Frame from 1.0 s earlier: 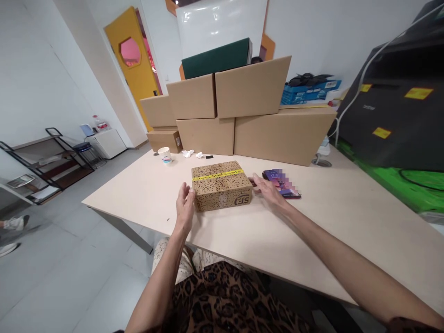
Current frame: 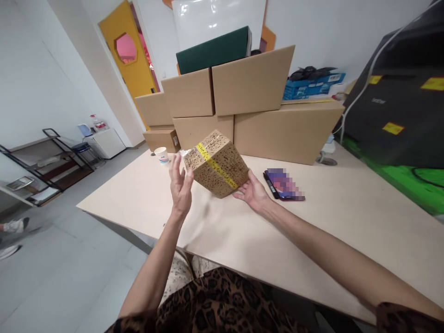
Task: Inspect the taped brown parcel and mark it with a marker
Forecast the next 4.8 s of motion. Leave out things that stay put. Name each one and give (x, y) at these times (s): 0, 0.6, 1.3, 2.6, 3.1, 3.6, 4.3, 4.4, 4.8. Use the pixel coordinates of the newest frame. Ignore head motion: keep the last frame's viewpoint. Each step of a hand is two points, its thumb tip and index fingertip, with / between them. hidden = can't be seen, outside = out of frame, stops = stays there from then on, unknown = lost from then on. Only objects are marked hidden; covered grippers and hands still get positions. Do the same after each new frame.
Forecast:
brown patterned parcel with yellow tape: (216, 164) (222, 163) (221, 183) (235, 189) hidden hidden (228, 173) (228, 173) (233, 167)
left hand: (192, 170)/(182, 156) (193, 161)/(204, 156) (204, 172)/(209, 169) (200, 172)/(207, 172) unknown
right hand: (249, 168)/(236, 172) (254, 168)/(242, 170) (246, 170)/(237, 169) (251, 171)/(245, 175) unknown

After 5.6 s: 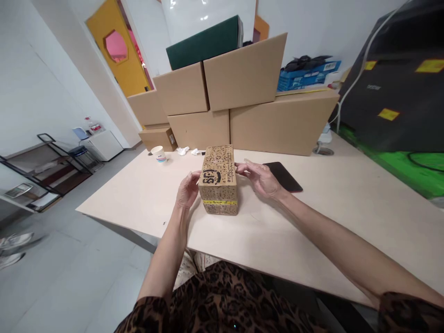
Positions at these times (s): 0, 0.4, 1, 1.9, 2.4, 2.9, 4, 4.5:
brown patterned parcel with yellow tape: (219, 179) (228, 177) (230, 177) (222, 171) (225, 169) (226, 167) (219, 172) (208, 164)
left hand: (192, 171)/(198, 175) (209, 177)/(207, 167) (199, 173)/(202, 170) (200, 174)/(204, 167) (209, 180)/(208, 169) (211, 180)/(205, 168) (200, 171)/(202, 175) (201, 175)/(202, 169)
right hand: (246, 161)/(241, 171) (240, 161)/(231, 164) (244, 161)/(241, 170) (246, 162)/(249, 166) (240, 169)/(239, 172) (239, 163)/(237, 161) (238, 167)/(234, 173) (235, 177)/(236, 160)

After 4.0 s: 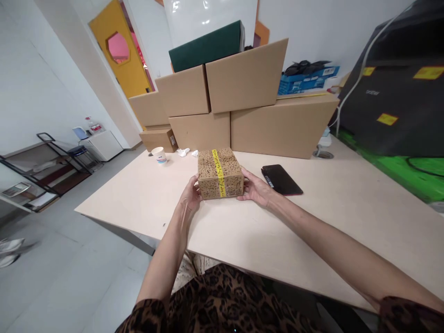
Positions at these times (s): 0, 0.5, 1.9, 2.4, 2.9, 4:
brown patterned parcel with yellow tape: (219, 174) (209, 165) (231, 171) (232, 178) (226, 176) (240, 185)
left hand: (200, 173)/(203, 176) (202, 176)/(203, 171) (196, 175)/(202, 171) (195, 174)/(195, 170) (190, 170)/(195, 171) (202, 187)/(201, 164)
right hand: (238, 169)/(234, 175) (236, 179)/(236, 161) (251, 170)/(246, 150) (251, 164)/(244, 165) (255, 160)/(243, 158) (261, 146)/(255, 156)

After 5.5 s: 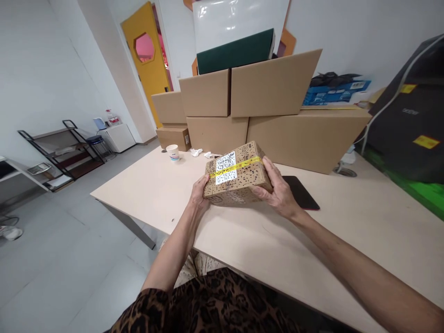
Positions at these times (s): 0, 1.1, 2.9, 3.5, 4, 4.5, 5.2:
left hand: (212, 174)/(213, 175) (203, 169)/(211, 172) (216, 175)/(212, 164) (206, 173)/(208, 179) (205, 171)/(214, 168) stops
right hand: (251, 188)/(259, 156) (245, 195)/(255, 160) (261, 170)/(258, 165) (252, 188)/(256, 158) (270, 167)/(262, 156) (273, 162)/(260, 172) (274, 162)/(266, 169)

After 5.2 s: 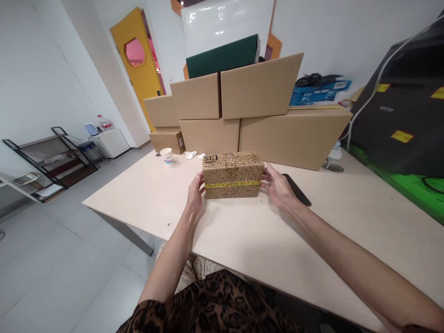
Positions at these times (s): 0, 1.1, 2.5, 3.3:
brown patterned parcel with yellow tape: (232, 175) (233, 186) (234, 178) (232, 186)
right hand: (266, 162)/(259, 168) (262, 165)/(261, 174) (266, 165)/(262, 168) (262, 171)/(257, 158)

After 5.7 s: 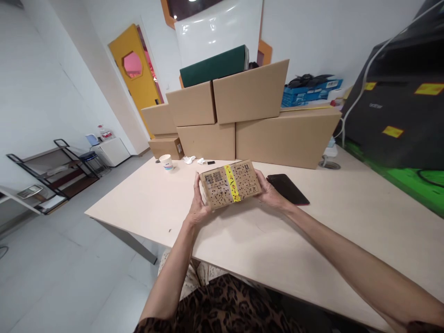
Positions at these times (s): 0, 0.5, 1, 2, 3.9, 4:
brown patterned parcel with yellow tape: (230, 184) (231, 183) (228, 181) (222, 195) (220, 189) (222, 188)
right hand: (244, 196)/(243, 168) (244, 198)/(243, 164) (244, 196)/(242, 163) (239, 197)/(227, 168) (263, 188)/(254, 183) (277, 192)/(267, 191)

